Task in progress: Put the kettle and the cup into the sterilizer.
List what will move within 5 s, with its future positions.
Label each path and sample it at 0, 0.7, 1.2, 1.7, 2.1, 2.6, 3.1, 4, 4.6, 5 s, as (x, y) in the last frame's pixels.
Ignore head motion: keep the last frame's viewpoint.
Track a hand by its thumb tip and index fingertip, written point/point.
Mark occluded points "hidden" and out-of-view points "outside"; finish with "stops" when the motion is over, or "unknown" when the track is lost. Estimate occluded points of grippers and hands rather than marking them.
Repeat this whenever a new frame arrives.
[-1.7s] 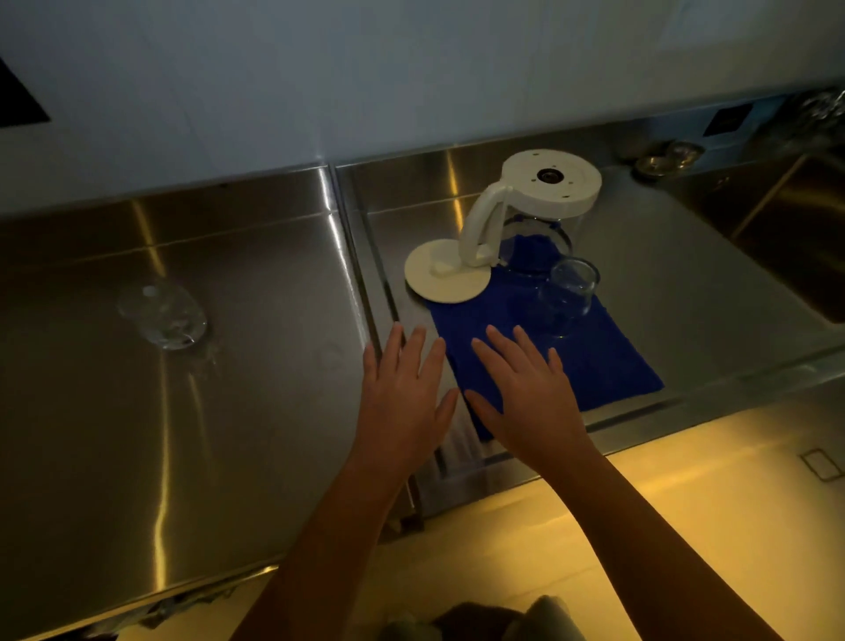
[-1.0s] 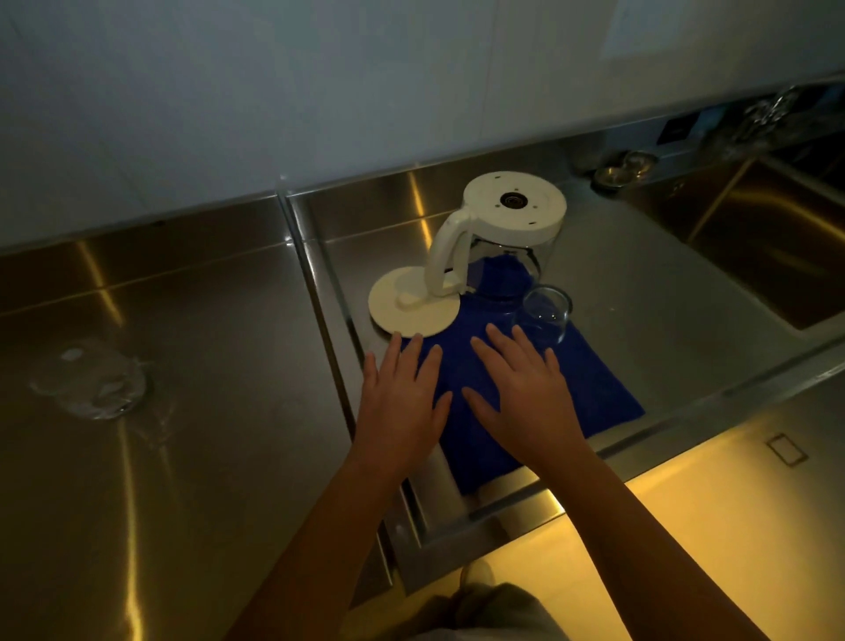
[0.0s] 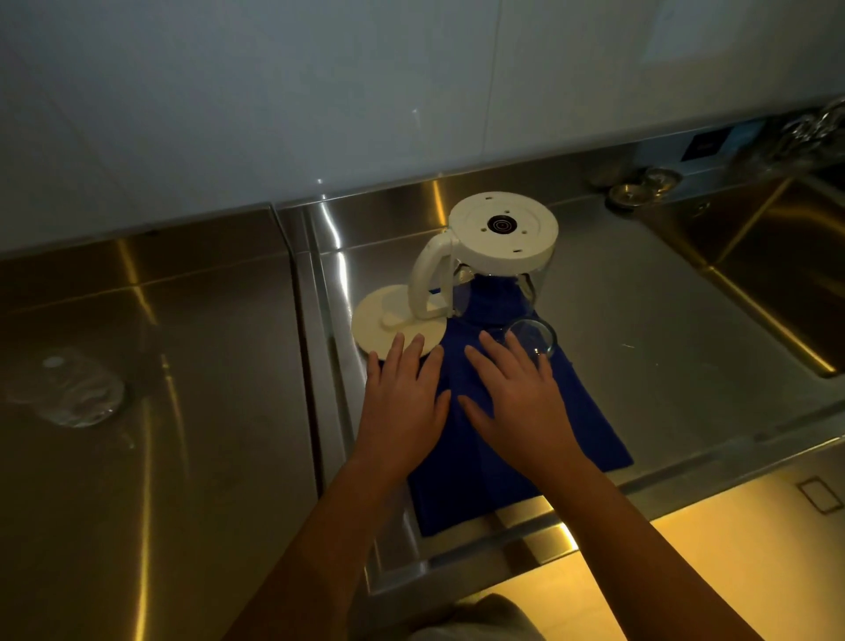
round white kettle lid: (399, 322) (399, 322) (399, 322) (399, 322) (399, 322) (399, 322) (399, 322) (395, 322) (384, 329) (353, 346)
left hand: (438, 403)/(429, 355) (399, 399)/(394, 352) (406, 348)/(399, 304) (399, 369)/(393, 324) (399, 338)/(392, 299) (399, 337)/(393, 297) (391, 330)/(386, 293) (403, 320)/(404, 291) (384, 353)/(391, 319) (355, 375)/(357, 333)
right hand: (465, 406)/(475, 353) (430, 399)/(439, 345) (426, 377)/(432, 325) (422, 365)/(427, 317) (420, 367)/(424, 320) (419, 366)/(422, 321) (405, 347)/(403, 303) (411, 362)/(405, 313) (410, 364)/(404, 319) (385, 390)/(378, 341)

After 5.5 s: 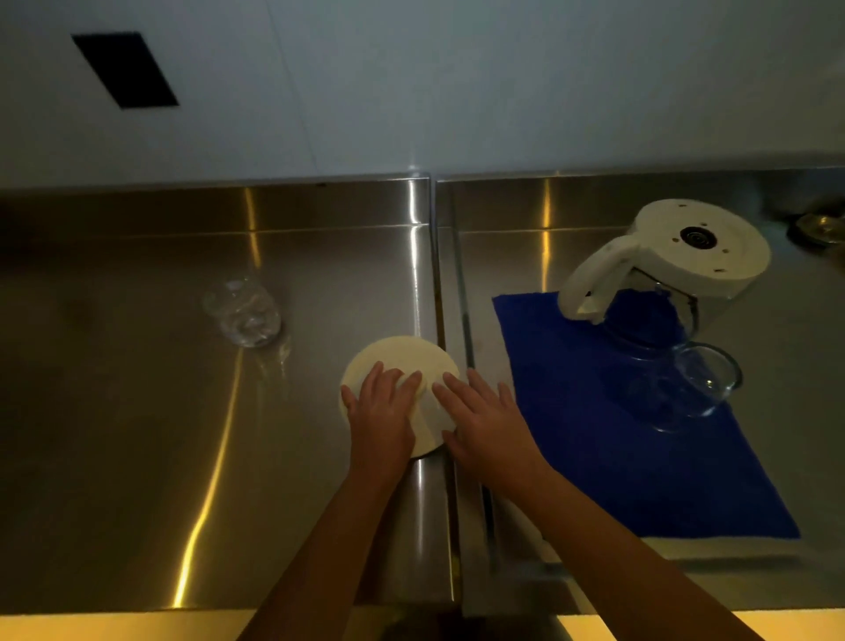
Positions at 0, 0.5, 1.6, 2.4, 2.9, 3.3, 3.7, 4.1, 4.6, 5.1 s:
round white kettle lid: (401, 397) (329, 446) (324, 442) stops
glass kettle with white handle and base: (673, 279) (673, 279) (673, 279) (673, 279) (681, 276) (712, 271) (720, 263) (697, 244) (627, 264) (579, 320)
left hand: (401, 433)/(413, 384) (319, 483)/(339, 434) (480, 390)/(476, 349) (573, 310)/(562, 279) (578, 294)/(576, 274) (618, 284)/(615, 258) (637, 268)/(638, 232) (632, 238)/(634, 200) (577, 260)/(588, 211) (543, 311)/(572, 264)
right hand: (440, 427)/(436, 373) (367, 467)/(360, 413) (493, 396)/(495, 344) (583, 315)/(576, 275) (607, 305)/(588, 265) (648, 275)/(630, 250) (667, 263)/(659, 224) (678, 213)/(666, 181) (636, 228)/(624, 199) (590, 302)/(599, 262)

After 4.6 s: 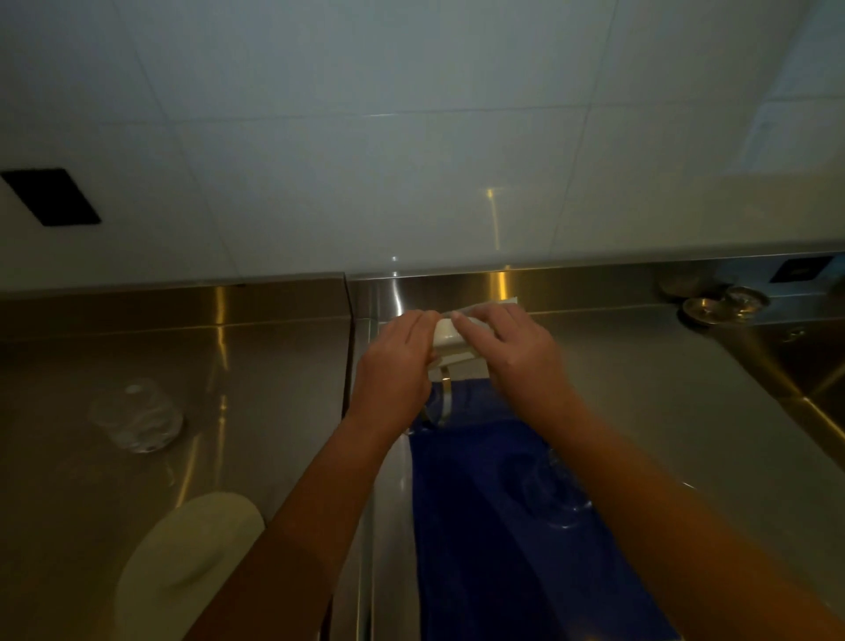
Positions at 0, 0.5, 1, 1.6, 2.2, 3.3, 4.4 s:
glass kettle with white handle and base: (470, 370) (441, 421) (450, 421) (442, 418) (380, 403) (237, 392) (236, 391)
left hand: (434, 364)/(435, 322) (411, 413)/(431, 368) (428, 416)/(449, 369) (412, 389)/(390, 351) (338, 366)/(338, 357) (256, 379)/(259, 367) (241, 405)/(247, 369)
right hand: (472, 338)/(461, 313) (456, 402)/(456, 365) (456, 397)/(462, 372) (469, 382)/(475, 357) (416, 371)/(427, 340) (302, 398)/(309, 367) (303, 410)/(295, 361)

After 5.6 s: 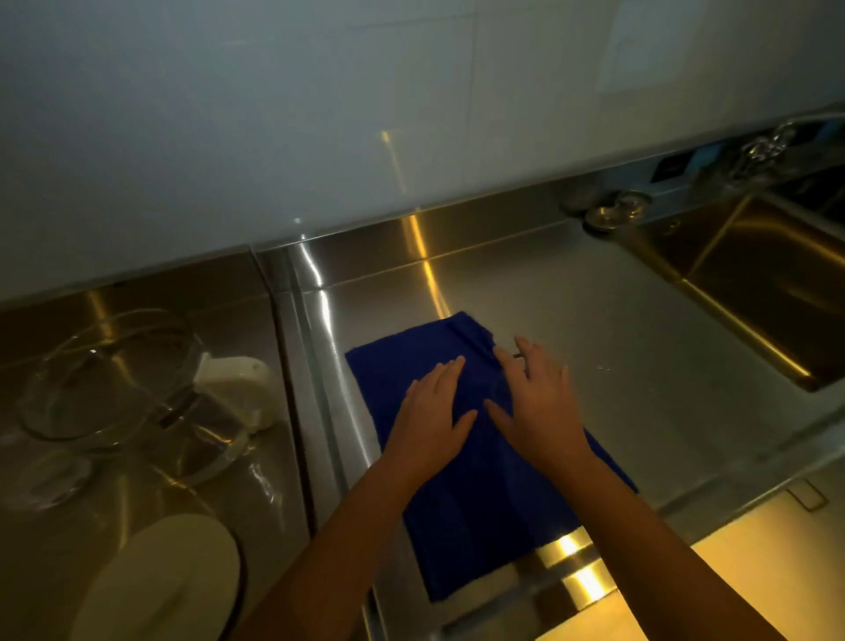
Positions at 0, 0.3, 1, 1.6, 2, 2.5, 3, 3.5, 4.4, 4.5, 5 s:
clear drinking glass: (529, 391) (529, 391) (526, 391) (503, 397) (478, 408) (463, 425) (444, 435) (410, 432) (339, 471) (324, 479) (259, 493)
left hand: (476, 402)/(460, 346) (515, 410)/(493, 348) (538, 408)/(508, 354) (500, 409)/(485, 355) (480, 435)/(449, 371) (456, 458)/(432, 388) (449, 477)/(438, 405) (431, 471)/(376, 373) (353, 508)/(308, 434) (336, 516)/(281, 436) (279, 540)/(216, 451)
right hand: (489, 420)/(501, 361) (519, 404)/(541, 334) (521, 413)/(530, 345) (496, 423)/(495, 349) (472, 438)/(471, 371) (467, 454)/(469, 393) (423, 464)/(424, 384) (403, 474)/(415, 386) (332, 521)/(330, 428) (318, 528)/(312, 437) (244, 546)/(252, 443)

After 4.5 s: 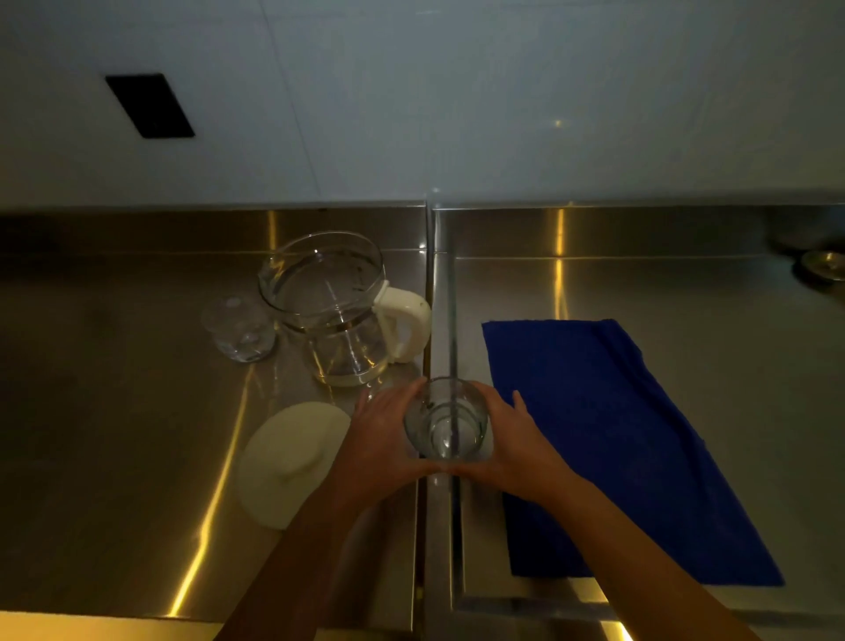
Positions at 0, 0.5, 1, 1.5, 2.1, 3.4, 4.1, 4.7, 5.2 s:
round white kettle lid: (298, 464) (298, 464) (298, 464) (298, 464) (298, 464) (298, 464) (294, 459) (235, 390) (245, 355)
clear drinking glass: (446, 420) (393, 410) (383, 399) stops
left hand: (452, 455)/(424, 370) (403, 453)/(371, 363) (385, 429)/(352, 346) (379, 439)/(334, 352) (331, 469)/(314, 411) (285, 500)/(291, 455) (282, 523)/(296, 464) (225, 433)/(227, 370) (250, 392)/(241, 324)
right hand: (436, 458)/(448, 381) (374, 446)/(397, 367) (361, 432)/(395, 351) (362, 433)/(404, 345) (355, 480)/(379, 398) (271, 511)/(298, 467) (274, 493)/(295, 442) (289, 381)/(299, 333) (368, 333)/(373, 276)

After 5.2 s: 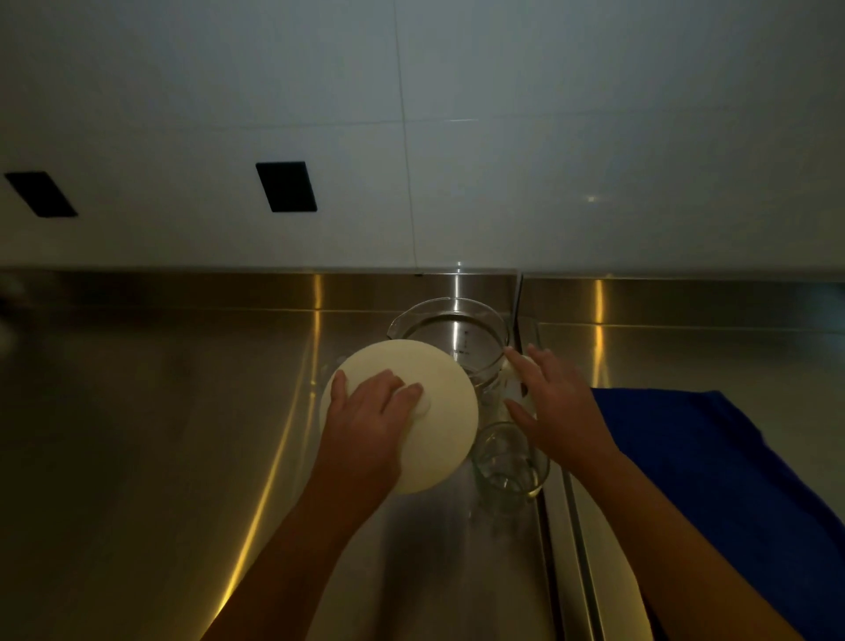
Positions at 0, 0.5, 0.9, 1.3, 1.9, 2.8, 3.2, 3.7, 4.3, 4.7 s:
round white kettle lid: (400, 415) (398, 418) (388, 423) (388, 428) (383, 431) (321, 442) (136, 561) outside outside outside
glass kettle with white handle and base: (452, 357) (452, 357) (452, 357) (453, 369) (449, 371) (390, 277) (233, 330) outside outside outside
left hand: (400, 452)/(411, 386) (406, 420)/(404, 393) (396, 420)/(388, 395) (391, 425)/(387, 400) (387, 427)/(382, 404) (324, 443)/(319, 412) (166, 616)/(132, 531) outside outside outside
right hand: (502, 398)/(509, 343) (508, 390)/(503, 335) (509, 379)/(506, 325) (501, 384)/(494, 321) (503, 384)/(500, 335) (446, 304)/(460, 248) (275, 365)/(295, 294) outside outside outside

